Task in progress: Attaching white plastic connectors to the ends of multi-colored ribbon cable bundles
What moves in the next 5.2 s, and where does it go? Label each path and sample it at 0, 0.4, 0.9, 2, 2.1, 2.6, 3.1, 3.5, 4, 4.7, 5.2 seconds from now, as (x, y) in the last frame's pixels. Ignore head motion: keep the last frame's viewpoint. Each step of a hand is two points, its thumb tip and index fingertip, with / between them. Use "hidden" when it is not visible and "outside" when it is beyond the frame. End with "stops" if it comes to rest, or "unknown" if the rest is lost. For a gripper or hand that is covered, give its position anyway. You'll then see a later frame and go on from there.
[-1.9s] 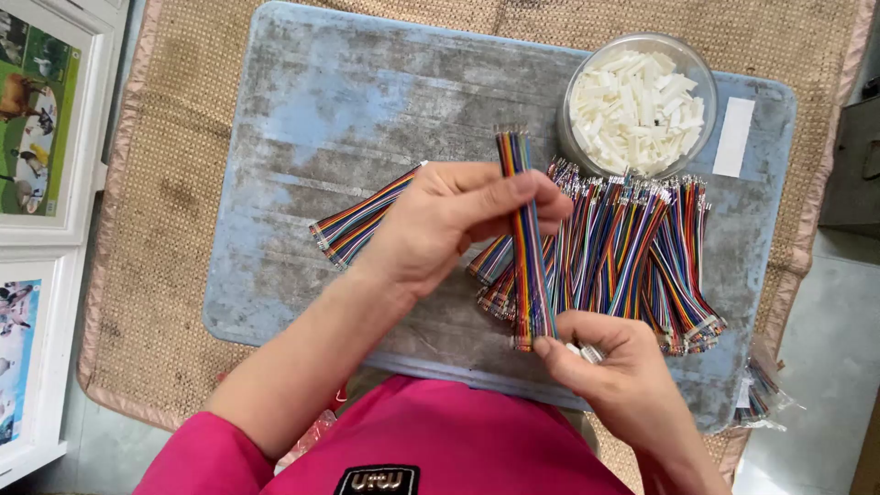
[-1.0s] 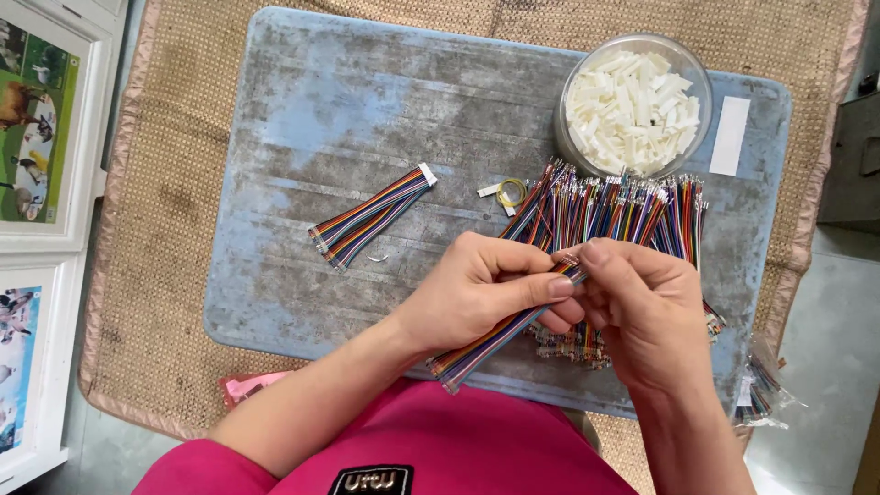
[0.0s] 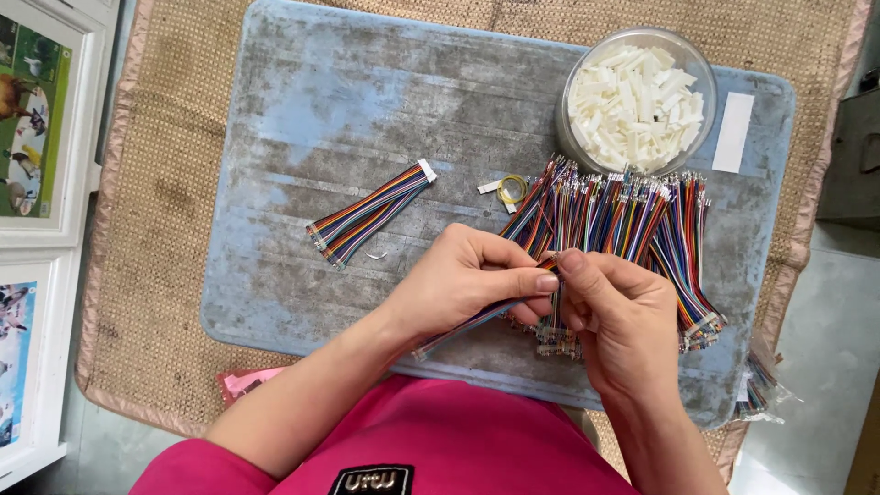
rainbow ribbon cable: (490, 309) (496, 289) (485, 304) (467, 319) (462, 319) (457, 311) (459, 301) (466, 296) (464, 294) (461, 290) (453, 289)
handful of white plastic connectors: (595, 308) (590, 298) (584, 319) (602, 313) (598, 311) (602, 312) (611, 316) (616, 313) (600, 315) (587, 311) (581, 307)
white plastic connector: hidden hidden (548, 280) (552, 308) (554, 307) (556, 308) (557, 307) (560, 295) (546, 298) (542, 289) (534, 286)
left hand: (553, 287)/(555, 288) (545, 271)/(554, 270) (540, 311)/(551, 309) (533, 328)/(527, 340) (530, 325)/(530, 337) (529, 319)/(520, 331) (534, 318)/(517, 324) (540, 311)/(516, 324) (517, 306)/(490, 328) (523, 295)/(492, 311) (516, 300)/(491, 311)
right hand: (569, 256)/(557, 270) (591, 278)/(559, 238) (559, 287)/(550, 253) (561, 315)/(550, 296) (564, 315)/(553, 298) (564, 316)/(555, 300) (564, 317)/(559, 304) (557, 305)/(562, 293) (542, 307)/(546, 297) (541, 299)/(541, 293) (533, 294)/(533, 288)

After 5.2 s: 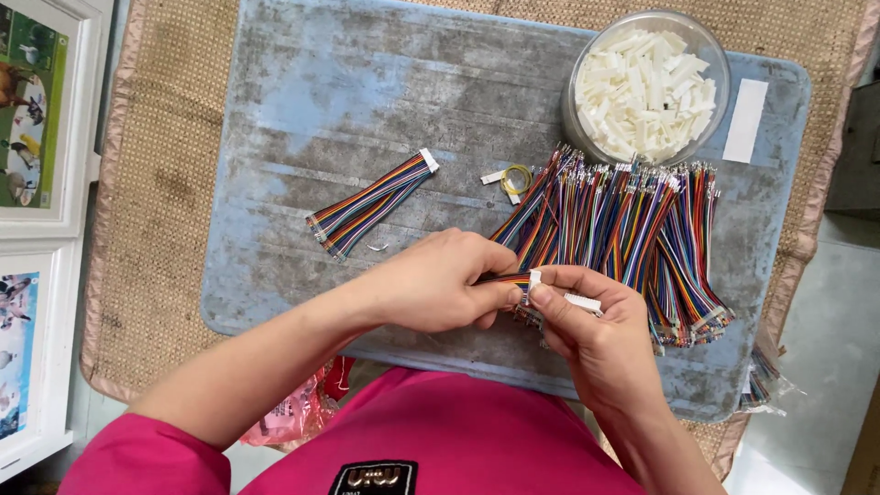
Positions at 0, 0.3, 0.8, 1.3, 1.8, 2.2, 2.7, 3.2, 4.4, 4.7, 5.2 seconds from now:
rainbow ribbon cable: (451, 286) (402, 232) (353, 185) stops
rainbow ribbon cable: hidden hidden hidden (643, 280) (606, 233) (543, 234) (514, 316) (508, 322) (485, 315) (483, 309) (460, 316)
handful of white plastic connectors: (583, 304) (655, 291) (658, 322) (660, 356) (632, 348) (594, 349) (666, 297) (647, 297) (583, 305) (581, 337) (605, 349)
white plastic connector: (535, 283) (477, 210) (415, 165) stops
white plastic connector: hidden hidden hidden hidden hidden hidden hidden hidden (551, 289) (547, 286) (556, 309)
left hand: (516, 296)/(491, 308) (458, 220)/(446, 244) (551, 322)/(565, 313) (577, 330)/(599, 288) (571, 328)/(606, 306) (561, 233)/(577, 239) (583, 284)/(584, 298) (574, 300)/(574, 312) (539, 317)/(549, 326) (542, 314)/(549, 325) (525, 328)/(520, 338)
right hand: (535, 290)/(534, 284) (607, 270)/(593, 255) (691, 254)/(653, 260) (625, 362)/(643, 390) (573, 326)/(591, 375) (537, 337)/(528, 351) (620, 257)/(585, 245) (588, 257)/(579, 294) (566, 298)/(552, 255) (562, 309)/(539, 270) (564, 316)/(546, 296)

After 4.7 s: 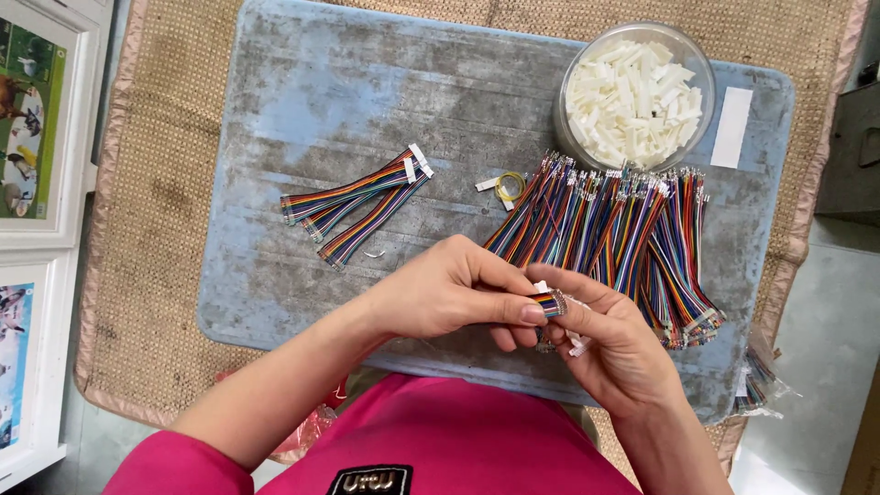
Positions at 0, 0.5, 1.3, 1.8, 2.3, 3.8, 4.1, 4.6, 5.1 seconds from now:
rainbow ribbon cable: (478, 311) (455, 318) (459, 305) (456, 298) (453, 302) (462, 287) (452, 283) (359, 204) (358, 200)
handful of white plastic connectors: (576, 337) (599, 348) (601, 346) (601, 315) (595, 315) (591, 304) (583, 299) hidden hidden
white plastic connector: (542, 287) (550, 310) (554, 310) (548, 304) (544, 304) (543, 287) (535, 276) (475, 230) (420, 188)
left hand: (537, 315)/(543, 325) (520, 328)/(515, 339) (524, 317)/(513, 330) (525, 321)/(509, 328) (523, 315)/(507, 323) (525, 306)/(496, 317) (517, 292)/(493, 303) (434, 206)/(429, 156) (542, 307)/(504, 306)
right hand: (556, 310)/(533, 273) (558, 317)/(541, 298) (560, 318)/(544, 297) (557, 312)/(546, 294) (547, 312)/(543, 295) (542, 299)/(543, 285) (535, 286)/(535, 280) (651, 227)/(617, 237) (566, 292)/(553, 311)

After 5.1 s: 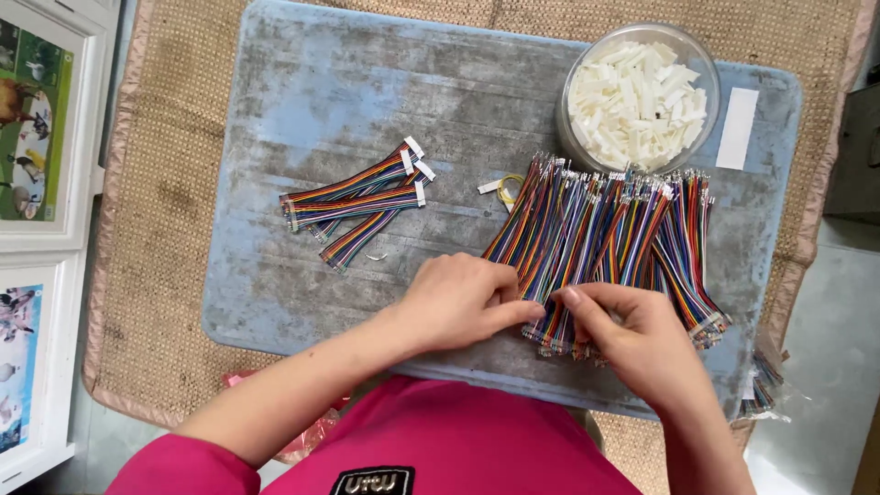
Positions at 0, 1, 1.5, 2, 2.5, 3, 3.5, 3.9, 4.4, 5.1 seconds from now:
rainbow ribbon cable: (564, 264) (534, 259) (527, 247) (513, 300) (512, 319) (516, 310) (516, 302) (520, 299) (520, 299) (508, 327)
handful of white plastic connectors: hidden (582, 360) (574, 347) hidden hidden hidden (629, 294) (626, 297) (624, 298) hidden
left hand: (542, 310)/(504, 308) (515, 337)/(540, 319) (541, 282)/(552, 287) (558, 255)/(567, 266) (556, 295)/(505, 316) (557, 300)/(516, 322) (555, 293)/(526, 311) (556, 293)/(554, 291) (556, 290)/(554, 285) (558, 297)/(562, 305)
right hand: (566, 294)/(553, 314) (528, 362)/(541, 393) (525, 340)/(523, 355) (582, 269)/(554, 266) (581, 270)/(560, 262) (583, 276)/(565, 271) (576, 277)/(566, 266) (573, 279)/(565, 264) (579, 272)/(566, 262) (592, 267)/(569, 272)

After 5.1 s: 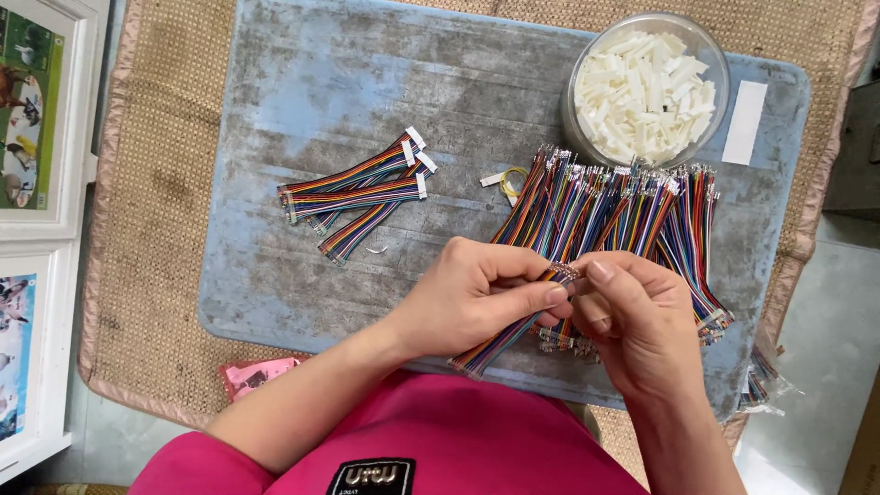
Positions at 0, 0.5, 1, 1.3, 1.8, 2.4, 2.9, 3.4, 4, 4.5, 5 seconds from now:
rainbow ribbon cable: (512, 326) (509, 331) (501, 328) (509, 331) (511, 337) (499, 333) (499, 328) (499, 327) (497, 323) (497, 325) (495, 335)
left hand: (563, 297)/(568, 305) (553, 303)/(568, 304) (557, 299)/(562, 298) (562, 305)/(565, 302) (563, 315)/(566, 314) (551, 301)/(555, 307) (559, 295)/(564, 303) (558, 299)/(560, 309) (561, 294)/(555, 309) (557, 298)/(551, 313) (553, 295)/(565, 309)
right hand: (598, 266)/(574, 270) (585, 272)/(569, 280) (571, 268)/(556, 266) (584, 272)/(561, 271) (582, 280)/(560, 277) (575, 273)/(550, 265) (571, 268)/(561, 279) (579, 266)/(557, 270) (571, 264)/(555, 267) (573, 265)/(556, 270) (565, 265)/(550, 269)

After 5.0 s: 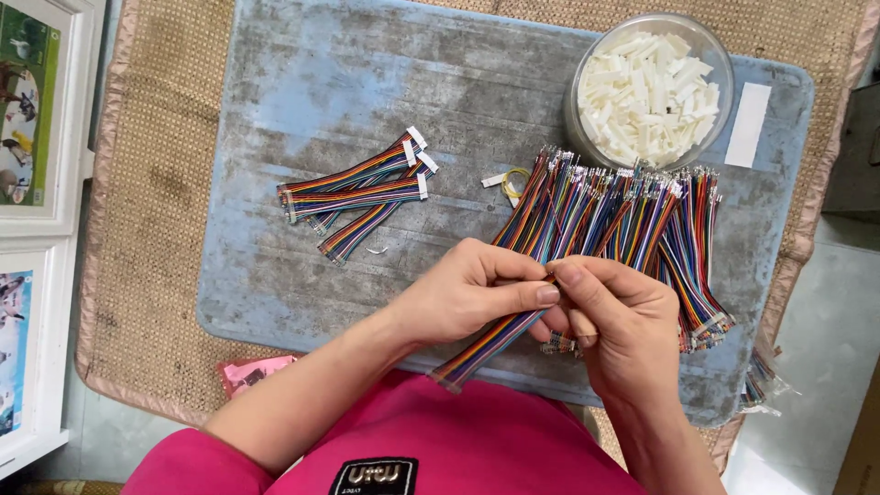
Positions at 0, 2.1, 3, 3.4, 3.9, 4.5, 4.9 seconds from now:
rainbow ribbon cable: (496, 336) (466, 277) (486, 322) (484, 320) (483, 313) (474, 309) (467, 305)
handful of white plastic connectors: hidden (596, 319) (626, 319) (623, 317) (626, 315) (619, 313) (608, 321)
white plastic connector: hidden (552, 298) (584, 312) (586, 312) (580, 313) (568, 305) (553, 301)
left hand: (554, 296)/(566, 310) (475, 288)/(483, 291) (574, 340)/(556, 349) (570, 334)/(556, 342) (566, 330)/(551, 336) (557, 327)/(541, 331) (550, 323)/(530, 330)
right hand: (567, 267)/(552, 270) (562, 317)/(544, 287) (596, 324)/(578, 299) (597, 322)/(577, 298) (590, 320)/(575, 298) (577, 310)/(568, 295) (554, 313)/(556, 299)

